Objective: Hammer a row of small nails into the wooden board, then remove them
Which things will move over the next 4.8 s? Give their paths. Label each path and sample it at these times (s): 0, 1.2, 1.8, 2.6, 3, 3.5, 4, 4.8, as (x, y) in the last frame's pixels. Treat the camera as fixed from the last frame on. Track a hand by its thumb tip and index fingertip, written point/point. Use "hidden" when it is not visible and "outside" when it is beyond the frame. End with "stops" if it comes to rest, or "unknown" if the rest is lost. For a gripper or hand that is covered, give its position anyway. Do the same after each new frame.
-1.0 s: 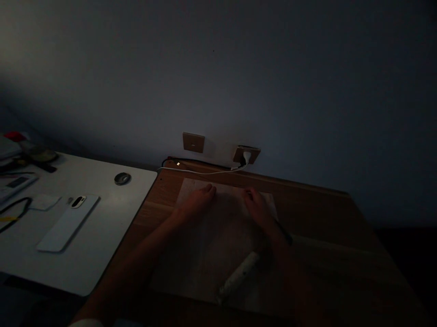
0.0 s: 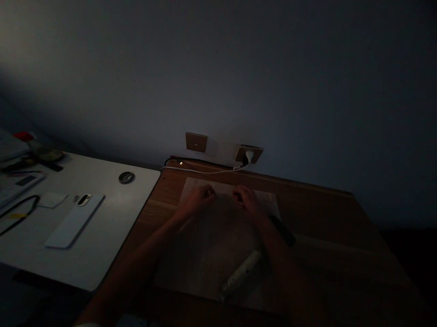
square wooden board: (225, 236) (225, 236) (225, 236) (200, 231) (181, 225) (227, 240) (241, 248) (241, 248)
black-headed mallet with white handle: (256, 256) (256, 256) (256, 256) (256, 256) (256, 256) (256, 256) (274, 269) (310, 279)
left hand: (214, 197)/(215, 197) (224, 208)/(230, 215) (233, 242)/(239, 229) (149, 228)/(147, 222) (129, 221)/(128, 217) (170, 241)/(174, 229) (228, 233)/(231, 227) (256, 259)/(257, 263)
right hand: (234, 188)/(232, 195) (226, 222)/(214, 211) (303, 258)/(298, 249) (257, 253)/(257, 243) (230, 250)/(230, 240) (290, 261)/(288, 254) (271, 257)/(272, 268) (296, 260)/(284, 254)

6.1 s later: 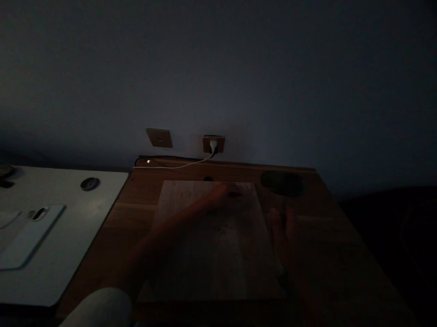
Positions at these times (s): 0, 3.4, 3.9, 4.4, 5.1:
black-headed mallet with white handle: (283, 223) hidden hidden (259, 229) (254, 225)
left hand: (239, 199)/(243, 198) (225, 196)/(232, 194) (226, 197)/(232, 196) (226, 197)/(233, 195) (225, 198)/(233, 186)

